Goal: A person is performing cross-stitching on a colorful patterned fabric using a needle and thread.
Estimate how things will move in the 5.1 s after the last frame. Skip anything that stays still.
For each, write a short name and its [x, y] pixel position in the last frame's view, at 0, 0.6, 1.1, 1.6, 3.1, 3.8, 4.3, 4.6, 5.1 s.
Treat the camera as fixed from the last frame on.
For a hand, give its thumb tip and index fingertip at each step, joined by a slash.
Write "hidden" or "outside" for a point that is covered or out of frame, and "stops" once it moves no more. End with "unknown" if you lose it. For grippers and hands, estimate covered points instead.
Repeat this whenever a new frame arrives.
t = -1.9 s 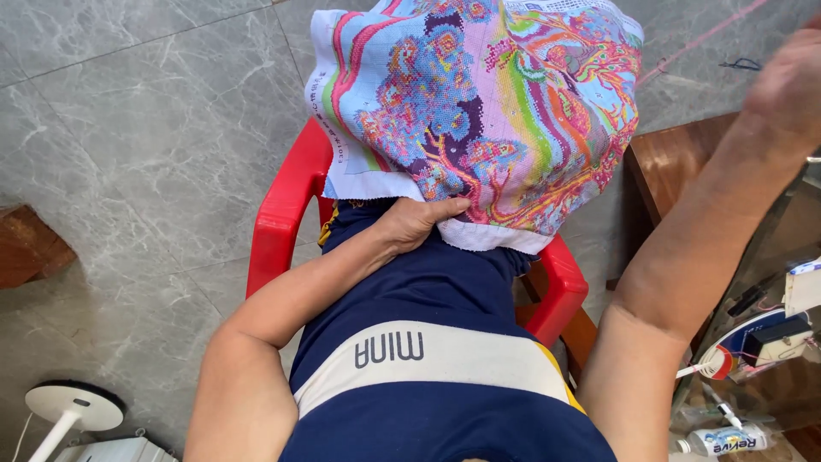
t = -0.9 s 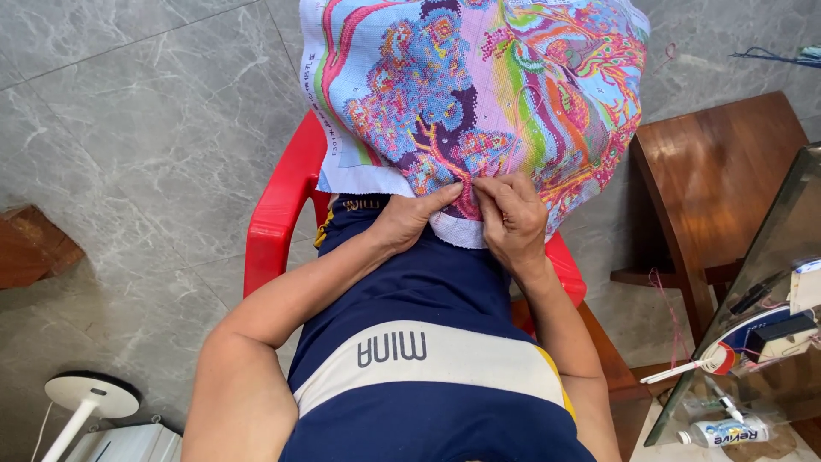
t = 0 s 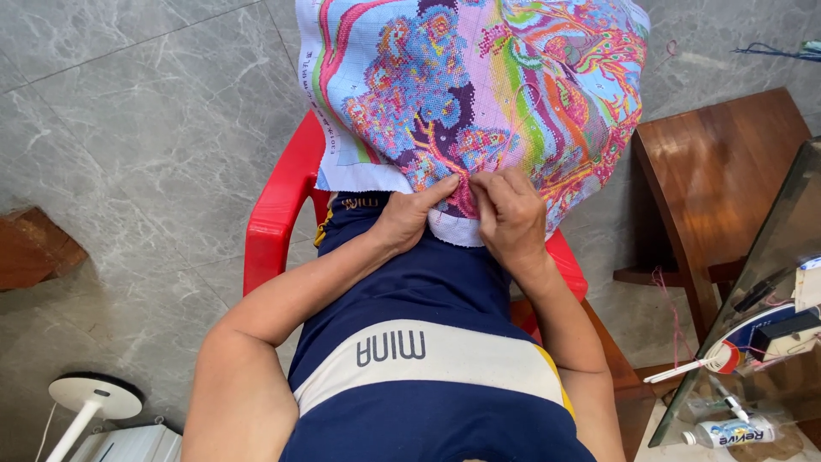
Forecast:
left hand: [459, 180]/[458, 163] [459, 183]/[462, 171] [463, 184]/[462, 162] [470, 192]/[465, 165] [462, 194]/[464, 175] [465, 196]/[465, 171] [461, 194]/[451, 166] [463, 174]/[450, 176] [458, 177]/[459, 176]

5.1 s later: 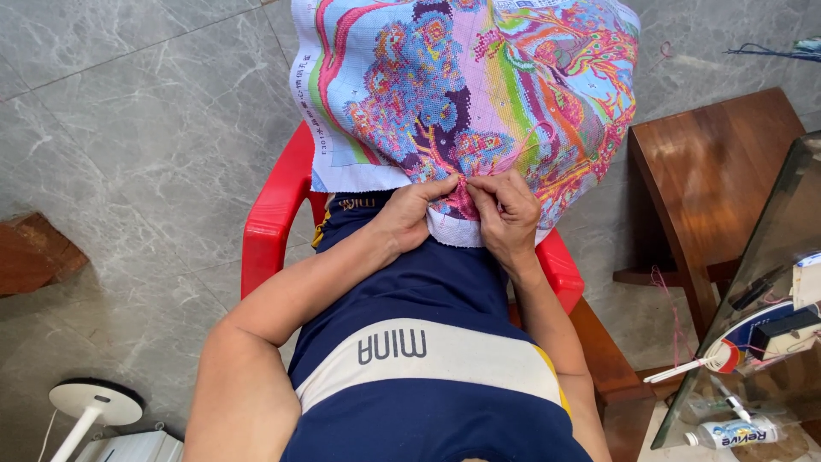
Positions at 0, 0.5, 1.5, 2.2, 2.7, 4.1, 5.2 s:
needle with pink thread: [464, 181] [463, 184] [488, 191] [502, 177] [457, 175] stops
left hand: [456, 177]/[458, 177] [460, 181]/[466, 168] [449, 201]/[451, 187] [445, 190]/[447, 172] [443, 193]/[442, 177] [454, 179]/[440, 151] [454, 179]/[453, 160]
right hand: [471, 182]/[468, 178] [468, 184]/[473, 176] [532, 130]/[526, 138] [528, 155]/[516, 151] [467, 183]/[461, 178] [465, 178]/[460, 174] [461, 179]/[462, 175]

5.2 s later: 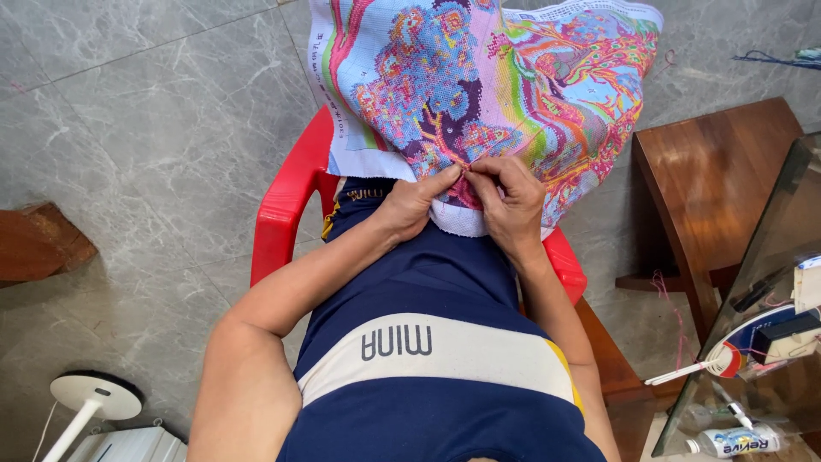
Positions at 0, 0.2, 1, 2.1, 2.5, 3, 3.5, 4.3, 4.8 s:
left hand: [461, 173]/[461, 155] [467, 184]/[463, 159] [450, 183]/[450, 169] [457, 181]/[459, 167] [457, 181]/[460, 167] [461, 184]/[456, 162] [478, 168]/[464, 160] [468, 171]/[468, 170] [467, 175]/[468, 170]

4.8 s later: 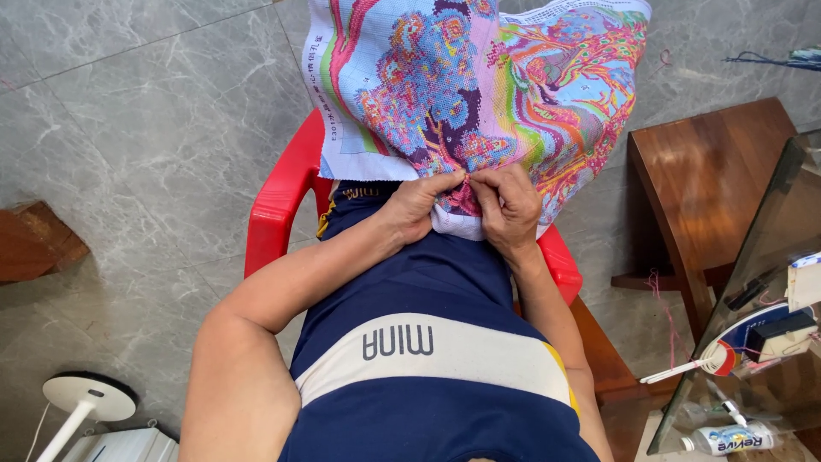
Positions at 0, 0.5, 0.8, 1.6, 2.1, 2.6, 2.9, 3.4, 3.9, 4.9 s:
colorful cross-stitch fabric: [476, 101] [464, 116] [464, 124] [464, 115] [468, 104] [469, 105] [469, 107] [469, 110] [468, 111] [460, 109]
needle with pink thread: [467, 177] [452, 193] [434, 191] [684, 23] [450, 156] [450, 161] [449, 161] [451, 164] [449, 167] [444, 164]
left hand: [464, 175]/[465, 170] [447, 198]/[442, 170] [439, 202]/[437, 176] [426, 160]/[435, 153] [436, 160]/[441, 148] [439, 172]/[440, 156] [438, 174]/[441, 158] [443, 171]/[442, 152] [443, 171]/[442, 156] [447, 184]/[445, 159]
right hand: [474, 177]/[473, 175] [457, 193]/[459, 188] [443, 192]/[442, 189] [748, 15]/[731, 38] [459, 163]/[452, 153] [458, 167]/[453, 162] [457, 166]/[452, 163] [457, 169]/[452, 167] [454, 167]/[451, 164] [448, 171]/[443, 161]

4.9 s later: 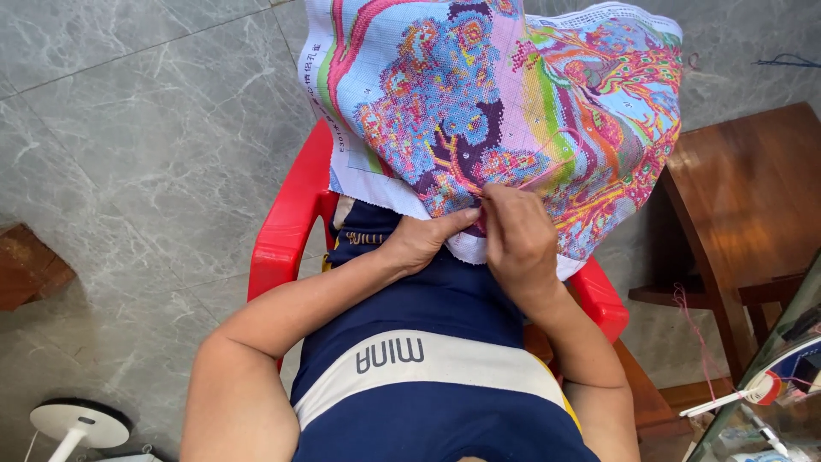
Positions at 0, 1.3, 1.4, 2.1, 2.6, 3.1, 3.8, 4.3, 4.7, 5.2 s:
needle with pink thread: [481, 193] [614, 176] [624, 175] [498, 204] [494, 204] [489, 200] [488, 198] stops
left hand: [480, 213]/[477, 183] [473, 216]/[469, 187] [462, 216]/[462, 194] [464, 215]/[465, 197] [467, 213]/[468, 192] [468, 209]/[468, 188] [474, 210]/[470, 186] [473, 202]/[474, 186] [478, 200]/[479, 183] [471, 199]/[479, 186]

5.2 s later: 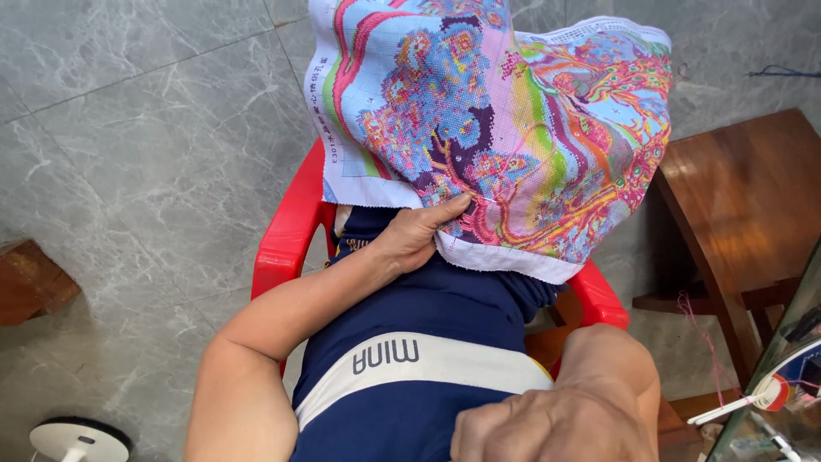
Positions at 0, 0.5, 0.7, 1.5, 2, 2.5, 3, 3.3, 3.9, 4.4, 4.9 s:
needle with pink thread: [476, 197] [477, 198] [469, 199] [463, 182] [469, 178] [488, 174] [504, 171] [487, 202] [482, 199] stops
left hand: [467, 199]/[474, 187] [473, 220]/[472, 195] [476, 218]/[471, 194] [479, 208]/[470, 184] [474, 209]/[463, 170] [463, 210]/[461, 177] [467, 200]/[468, 184] [459, 214]/[460, 197] [463, 210]/[464, 190] [464, 204]/[466, 187] [469, 203]/[469, 180]
right hand: [536, 344]/[532, 367] [486, 199]/[480, 193] [477, 202]/[472, 200] [460, 195]/[467, 183] [492, 164]/[491, 167] unknown

